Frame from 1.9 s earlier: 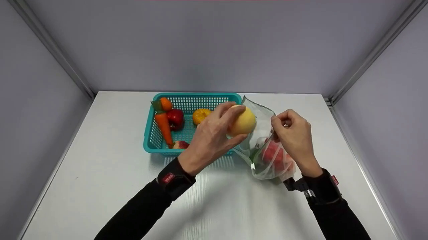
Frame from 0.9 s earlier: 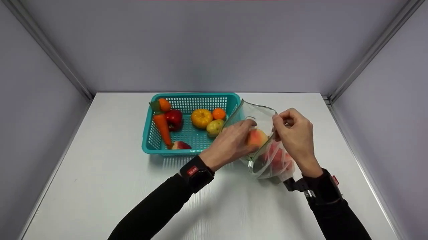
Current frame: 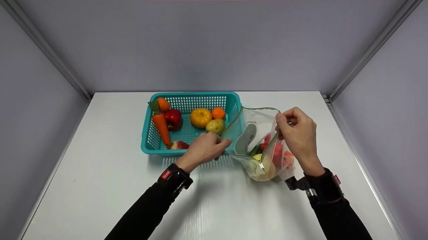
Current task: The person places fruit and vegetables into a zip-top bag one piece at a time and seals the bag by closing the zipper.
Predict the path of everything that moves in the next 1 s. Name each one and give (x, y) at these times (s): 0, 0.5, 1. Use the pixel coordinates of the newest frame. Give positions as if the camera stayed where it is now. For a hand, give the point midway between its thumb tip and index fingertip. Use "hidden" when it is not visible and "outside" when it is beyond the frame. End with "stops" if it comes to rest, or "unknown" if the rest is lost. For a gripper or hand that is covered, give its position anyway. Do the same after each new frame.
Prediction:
clear zip-top bag: (258, 143) (265, 135) (277, 124)
red bell pepper: (272, 148) (267, 144) (273, 139)
yellow-pink peach: (262, 167) (259, 165) (264, 159)
left hand: (224, 148) (249, 127) (257, 106)
right hand: (278, 118) (286, 125) (308, 110)

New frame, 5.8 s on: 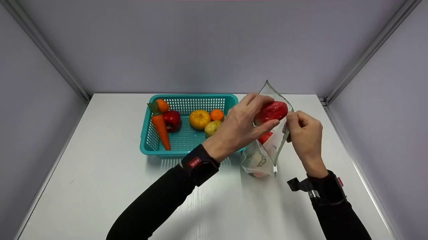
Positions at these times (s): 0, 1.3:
red wax apple with pale end: (272, 112) (263, 126)
left hand: (274, 112) (251, 119)

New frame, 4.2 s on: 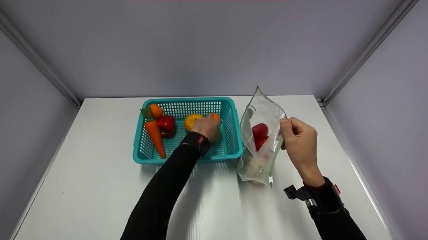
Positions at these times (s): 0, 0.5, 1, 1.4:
yellow potato: (215, 136) (215, 135) (215, 134) (217, 119)
left hand: (215, 128) (216, 131) (216, 129) (219, 120)

